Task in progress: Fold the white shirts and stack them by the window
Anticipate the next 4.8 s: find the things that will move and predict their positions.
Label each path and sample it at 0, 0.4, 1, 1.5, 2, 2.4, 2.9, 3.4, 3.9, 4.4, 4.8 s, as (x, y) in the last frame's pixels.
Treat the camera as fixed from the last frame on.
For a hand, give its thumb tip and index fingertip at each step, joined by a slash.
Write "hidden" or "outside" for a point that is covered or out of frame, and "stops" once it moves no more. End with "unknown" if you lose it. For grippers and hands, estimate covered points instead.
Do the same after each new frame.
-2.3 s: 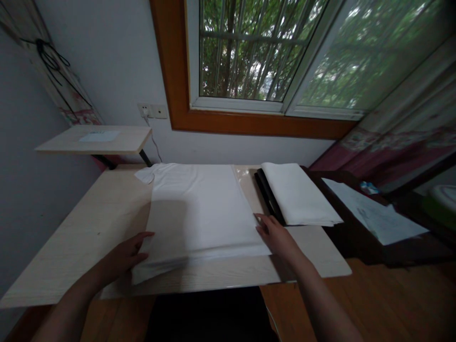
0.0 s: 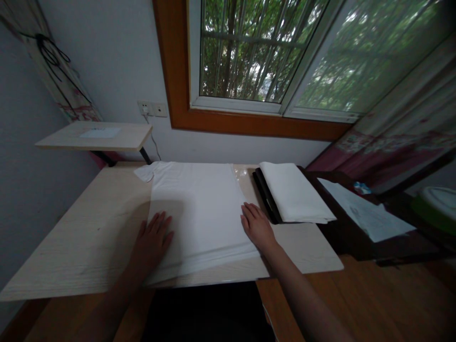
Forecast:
white T-shirt: (199, 208) (200, 208) (198, 217) (195, 218) (195, 218) (195, 224) (193, 229) (193, 230) (189, 231) (182, 230) (179, 230)
left hand: (170, 234)/(171, 220) (166, 224)/(166, 225) (152, 252)/(142, 262) (183, 210)/(182, 199) (178, 210)/(175, 198) (175, 224)/(175, 209) (170, 230)/(172, 219) (160, 204)/(156, 193) (150, 202)/(148, 192) (140, 201)/(138, 190) (137, 201)/(135, 190)
right hand: (244, 216)/(240, 206) (242, 213)/(239, 212) (247, 243)/(251, 252) (209, 210)/(207, 198) (222, 204)/(223, 193) (225, 218)/(226, 206) (230, 222)/(230, 210) (237, 197)/(239, 189) (241, 200)/(247, 192) (236, 200)/(235, 192) (251, 204)/(249, 195)

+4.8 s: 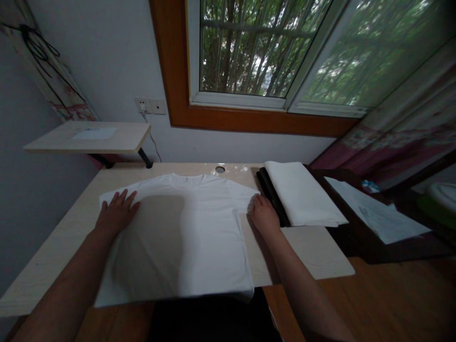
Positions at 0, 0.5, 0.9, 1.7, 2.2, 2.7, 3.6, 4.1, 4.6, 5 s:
left hand: (137, 204)/(134, 193) (178, 192)/(174, 183) (174, 185)/(167, 176) (174, 184)/(167, 176) (174, 184)/(166, 176) (174, 185)/(167, 176) (170, 186)/(168, 176) (143, 195)/(143, 184) (132, 196)/(133, 186) (155, 206)/(157, 196)
right hand: (256, 207)/(254, 196) (202, 195)/(205, 184) (209, 187)/(212, 177) (227, 195)/(230, 185) (243, 189)/(244, 181) (235, 186)/(233, 177) (208, 187)/(208, 178) (210, 187)/(210, 178) (234, 186)/(231, 179) (232, 198)/(229, 189)

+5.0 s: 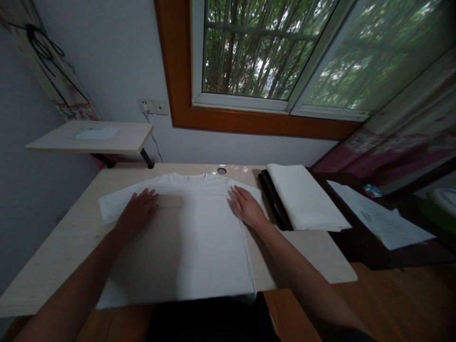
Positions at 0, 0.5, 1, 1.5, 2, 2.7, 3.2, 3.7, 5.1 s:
white T-shirt: (183, 237) (188, 234) (193, 228) (192, 227) (195, 228) (196, 228) (198, 226) stops
left hand: (156, 207)/(157, 197) (171, 208)/(169, 195) (176, 195)/(174, 184) (191, 198)/(192, 187) (164, 216)/(165, 202) (164, 222)/(167, 208) (174, 209)/(175, 197) (173, 200)/(173, 189) (188, 224)/(189, 210)
right hand: (233, 201)/(231, 191) (231, 207)/(229, 195) (232, 193)/(229, 183) (205, 197)/(206, 186) (238, 208)/(237, 197) (231, 217)/(230, 203) (235, 213)/(235, 200) (232, 205)/(233, 193) (203, 222)/(205, 207)

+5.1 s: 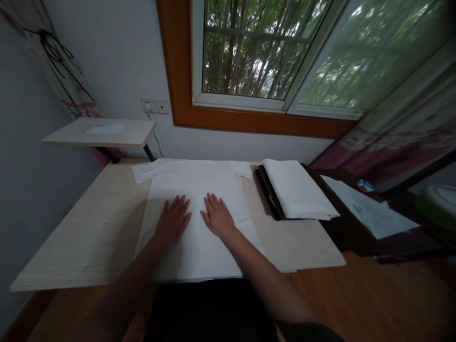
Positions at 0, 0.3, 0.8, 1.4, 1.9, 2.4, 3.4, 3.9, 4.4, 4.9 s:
white T-shirt: (197, 214) (196, 213) (197, 214) (198, 213) (197, 213) (197, 217) (195, 221) (192, 228) stops
left hand: (189, 214)/(190, 201) (166, 220)/(167, 206) (180, 220)/(184, 207) (154, 223)/(154, 209) (165, 209)/(167, 202) (155, 231)/(161, 220) (156, 225)/(161, 216) (153, 225)/(155, 221) (175, 195)/(172, 185) (167, 189)/(164, 180)
right hand: (203, 211)/(205, 198) (237, 211)/(237, 199) (217, 216)/(215, 202) (242, 217)/(241, 205) (233, 206)/(230, 202) (239, 219)/(234, 211) (236, 219)/(232, 213) (236, 219)/(230, 216) (214, 196)/(213, 187) (242, 182)/(240, 176)

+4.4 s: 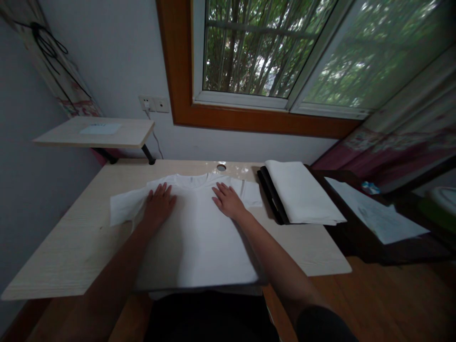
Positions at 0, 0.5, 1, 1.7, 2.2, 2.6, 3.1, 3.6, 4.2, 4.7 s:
white T-shirt: (191, 232) (190, 230) (184, 231) stops
left hand: (174, 198)/(171, 187) (166, 191)/(163, 181) (160, 192)/(158, 182) (218, 207)/(222, 198) (205, 190)/(209, 186) (205, 193)/(204, 178) (203, 195)/(204, 186) (202, 194)/(204, 187) (220, 194)/(225, 185) (215, 187)/(220, 177)
right hand: (215, 199)/(213, 189) (243, 184)/(241, 178) (244, 190)/(247, 188) (246, 176)/(248, 166) (236, 194)/(231, 188) (231, 208)/(230, 199) (234, 205)/(231, 198) (222, 209)/(220, 206) (230, 209)/(225, 203) (234, 213)/(227, 206)

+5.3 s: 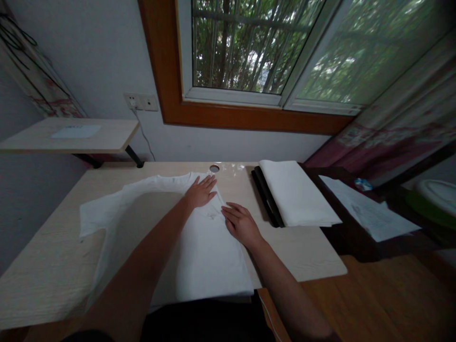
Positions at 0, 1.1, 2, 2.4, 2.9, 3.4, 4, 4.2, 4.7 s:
white T-shirt: (172, 239) (172, 240) (174, 239) (185, 241) (189, 238) stops
left hand: (214, 193)/(218, 182) (161, 209)/(164, 197) (162, 212)/(164, 199) (178, 213)/(178, 200) (172, 196)/(170, 185) (171, 192)/(169, 181) stops
right hand: (229, 220)/(219, 213) (222, 226)/(215, 222) (200, 202)/(204, 189) (215, 203)/(218, 190) (218, 197)/(223, 186) (217, 189)/(221, 179) unknown

